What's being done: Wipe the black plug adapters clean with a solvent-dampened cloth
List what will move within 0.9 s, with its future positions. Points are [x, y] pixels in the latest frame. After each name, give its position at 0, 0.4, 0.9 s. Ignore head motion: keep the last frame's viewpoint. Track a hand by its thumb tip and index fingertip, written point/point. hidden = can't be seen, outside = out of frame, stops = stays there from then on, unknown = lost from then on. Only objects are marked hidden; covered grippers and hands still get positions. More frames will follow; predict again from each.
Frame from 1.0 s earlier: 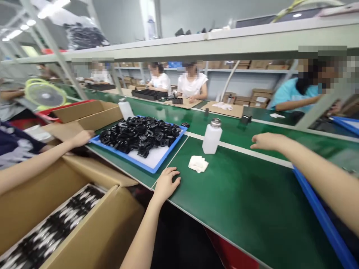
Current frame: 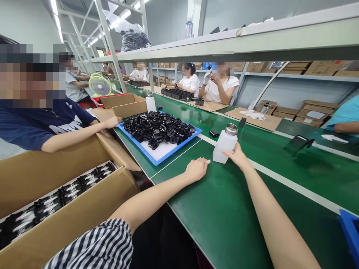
small white cloth: [208, 161] [206, 148] [208, 150]
left hand: [207, 160]/[208, 160] [202, 139]/[206, 137] [207, 144]/[207, 139]
right hand: [223, 148]/[230, 139] [216, 150]/[230, 142] [228, 149]/[236, 139]

